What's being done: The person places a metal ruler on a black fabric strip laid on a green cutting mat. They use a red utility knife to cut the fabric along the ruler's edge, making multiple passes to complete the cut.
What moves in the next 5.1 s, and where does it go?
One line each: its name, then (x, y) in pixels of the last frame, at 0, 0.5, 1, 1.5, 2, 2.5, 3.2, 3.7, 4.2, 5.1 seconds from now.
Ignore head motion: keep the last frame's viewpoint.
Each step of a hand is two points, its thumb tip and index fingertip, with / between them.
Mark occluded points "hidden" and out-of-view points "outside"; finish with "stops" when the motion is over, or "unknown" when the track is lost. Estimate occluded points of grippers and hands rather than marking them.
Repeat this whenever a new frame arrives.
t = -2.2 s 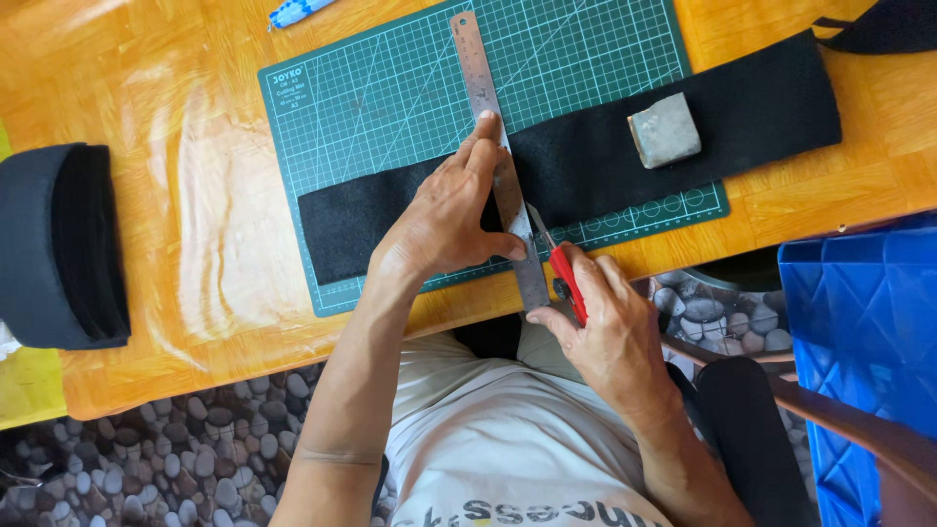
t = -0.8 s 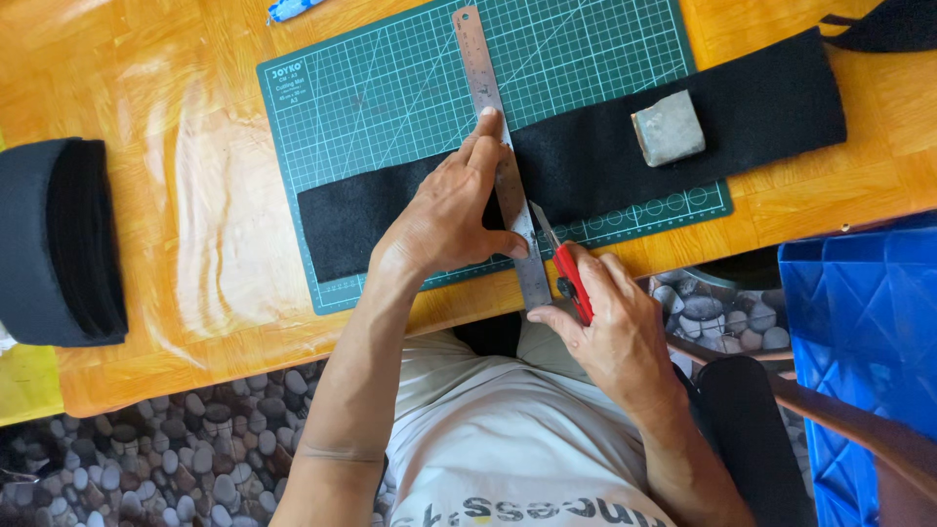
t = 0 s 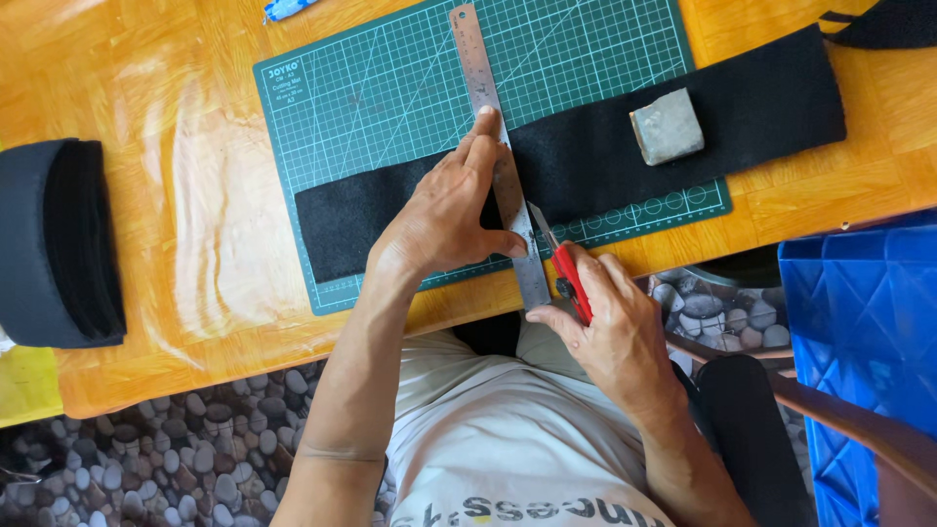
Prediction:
red utility knife: (565, 266) (565, 266) (565, 267) (566, 266) (566, 267) (565, 265) (566, 266) (565, 265) (566, 267) (604, 232)
right hand: (524, 312)/(562, 243) (521, 313)/(563, 243) (523, 312)/(564, 244) (525, 311)/(565, 242) (524, 311)/(566, 241) (525, 311)/(565, 243) (524, 311)/(564, 243) (525, 312)/(565, 241) (525, 314)/(562, 242) (597, 266)/(613, 196)

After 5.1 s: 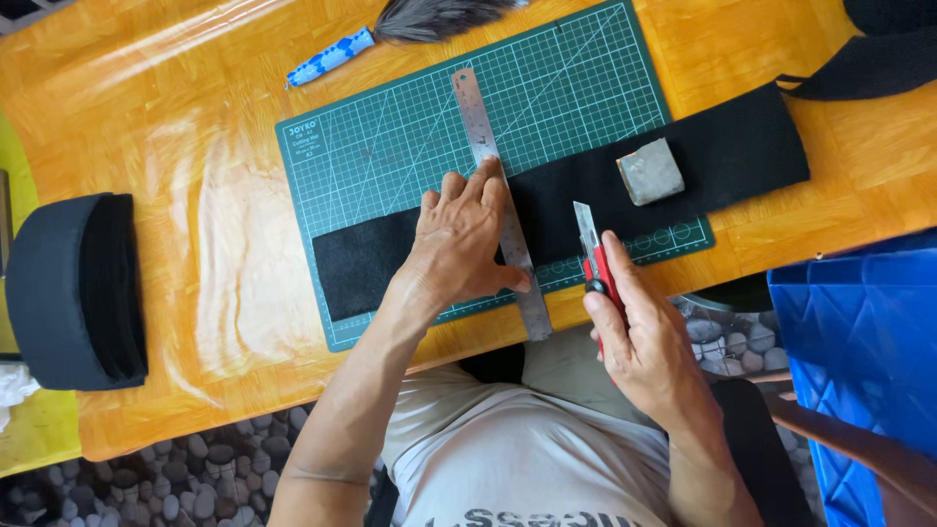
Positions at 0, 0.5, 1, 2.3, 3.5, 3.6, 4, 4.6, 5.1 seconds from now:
red utility knife: (599, 268) (538, 228) (529, 225) (530, 251) (545, 296) (545, 299) (546, 307) (550, 312) (604, 321)
right hand: (594, 299)/(605, 235) (531, 249)/(533, 197) (525, 246)/(526, 195) (530, 282)/(528, 224) (538, 335)/(544, 274) (540, 339)/(545, 276) (542, 347)/(548, 286) (549, 357)/(552, 296) (574, 361)/(629, 281)

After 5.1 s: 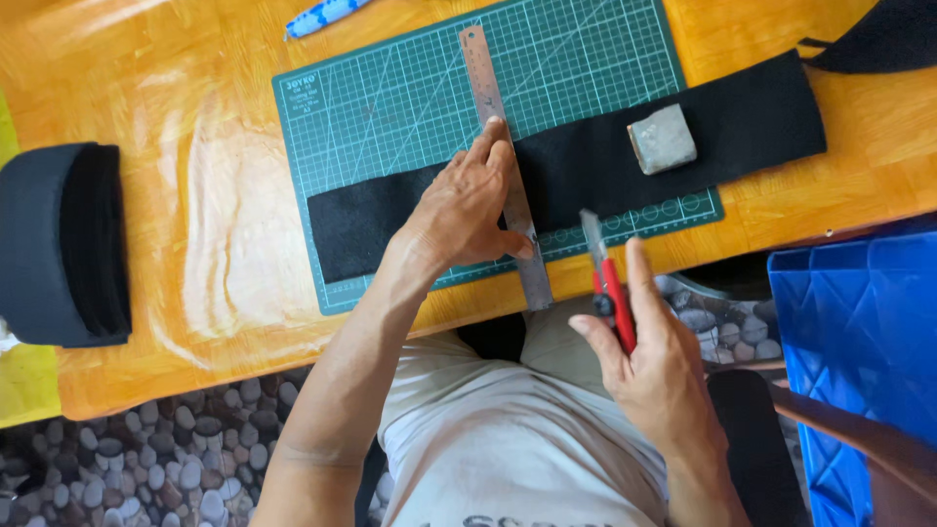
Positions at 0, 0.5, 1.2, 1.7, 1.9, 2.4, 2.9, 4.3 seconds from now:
red utility knife: (609, 285) (579, 221) stops
right hand: (576, 326)/(638, 244) (529, 282)/(586, 208) stops

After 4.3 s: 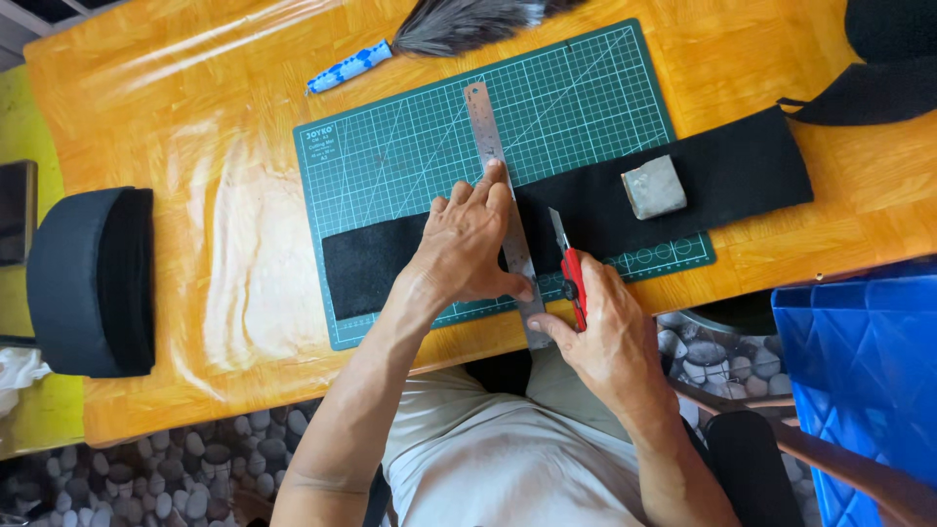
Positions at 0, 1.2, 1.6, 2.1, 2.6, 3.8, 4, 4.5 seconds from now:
red utility knife: (571, 269) (532, 237) (522, 234) (528, 248) (533, 263) (547, 307) (549, 313) (551, 320)
left hand: (532, 306)/(499, 215) (520, 296)/(500, 213) (512, 295)/(500, 212) (518, 295)/(500, 212) (523, 301)/(502, 211) (524, 302)/(502, 196) (527, 303)/(501, 201) (527, 306)/(504, 187)
right hand: (528, 321)/(576, 254) (517, 264)/(528, 205) (513, 262)/(522, 202) (523, 275)/(529, 219) (525, 298)/(533, 236) (540, 347)/(546, 286) (541, 350)/(549, 292) (544, 364)/(552, 301)

